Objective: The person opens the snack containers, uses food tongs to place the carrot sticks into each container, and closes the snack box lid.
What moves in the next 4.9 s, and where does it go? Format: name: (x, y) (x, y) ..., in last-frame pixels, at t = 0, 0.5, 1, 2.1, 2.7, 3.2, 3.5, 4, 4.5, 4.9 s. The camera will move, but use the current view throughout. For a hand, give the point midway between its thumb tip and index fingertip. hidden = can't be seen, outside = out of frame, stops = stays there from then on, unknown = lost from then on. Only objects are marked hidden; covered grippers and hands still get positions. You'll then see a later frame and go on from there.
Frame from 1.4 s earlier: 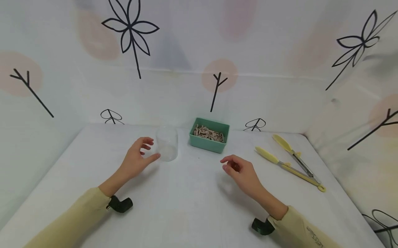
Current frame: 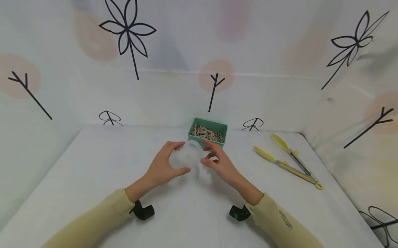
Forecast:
clear plastic jar: (186, 157) (189, 165) (189, 167) (190, 173) stops
clear round lid: (194, 150) (202, 162) (202, 165) (206, 170) (204, 169) (202, 172) (203, 169) (203, 171) (205, 170) (206, 170)
left hand: (193, 157) (199, 165) (197, 168) (201, 174) stops
right hand: (207, 151) (204, 158) (204, 161) (205, 168) (207, 164) (205, 169) (206, 165) (206, 171) (209, 167) (209, 167)

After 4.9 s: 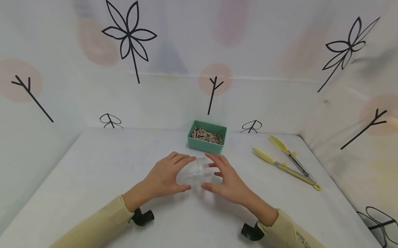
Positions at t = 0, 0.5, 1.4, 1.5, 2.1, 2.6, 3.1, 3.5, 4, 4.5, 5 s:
clear plastic jar: (190, 173) (190, 172) (187, 165) (187, 164) (181, 161) (178, 161) (178, 159) (178, 159) (176, 159) stops
clear round lid: (206, 171) (205, 171) (222, 173) (225, 173) (229, 180) stops
left hand: (199, 173) (199, 174) (193, 165) (192, 164) (187, 159) (184, 157) (183, 155) (183, 153) (181, 151) stops
right hand: (208, 169) (208, 169) (224, 172) (226, 173) (233, 178) (231, 180) (231, 180) (238, 172) (280, 152) (300, 156) (295, 164)

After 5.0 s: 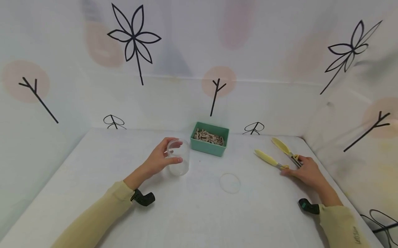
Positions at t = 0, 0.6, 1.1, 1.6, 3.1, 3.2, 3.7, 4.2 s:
yellow food tongs: (292, 166) (290, 165) (281, 153) (263, 146) (232, 138) (233, 138) (236, 134) (237, 135)
right hand: (298, 166) (294, 165) (285, 156) (268, 150) (239, 139) (239, 140) (243, 137) (244, 137)

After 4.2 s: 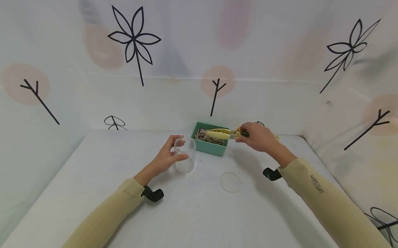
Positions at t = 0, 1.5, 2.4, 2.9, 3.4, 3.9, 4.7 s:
yellow food tongs: (237, 135) (219, 138) (219, 136) (232, 128) (229, 139) (230, 140) (232, 138)
right hand: (244, 137) (226, 141) (226, 139) (239, 131) (235, 140) (236, 142) (238, 139)

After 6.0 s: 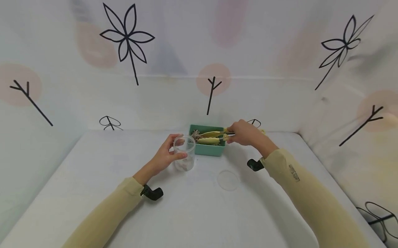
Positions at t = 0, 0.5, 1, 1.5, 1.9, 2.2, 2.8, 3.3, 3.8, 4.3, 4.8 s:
yellow food tongs: (226, 136) (231, 133) (232, 129) (232, 130) (229, 126) (220, 130) (217, 136) (217, 137) (219, 135) (226, 130) (230, 134)
bunch of brownish snack sticks: hidden (201, 135) (201, 129) (200, 130) (194, 125) (184, 130) (183, 141) (183, 142) (185, 164) stops
right hand: (232, 138) (237, 134) (241, 130) (241, 131) (238, 127) (230, 131) (226, 136) (227, 136) (228, 135) (233, 131) (236, 133)

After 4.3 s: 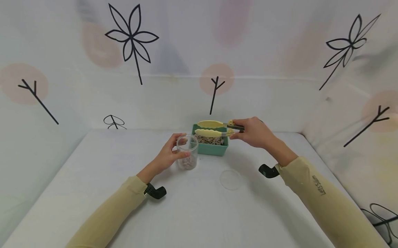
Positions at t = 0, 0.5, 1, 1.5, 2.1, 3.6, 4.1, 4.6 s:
yellow food tongs: (229, 130) (233, 133) (226, 136) (224, 135) (228, 132) (228, 125) (221, 133) (221, 136)

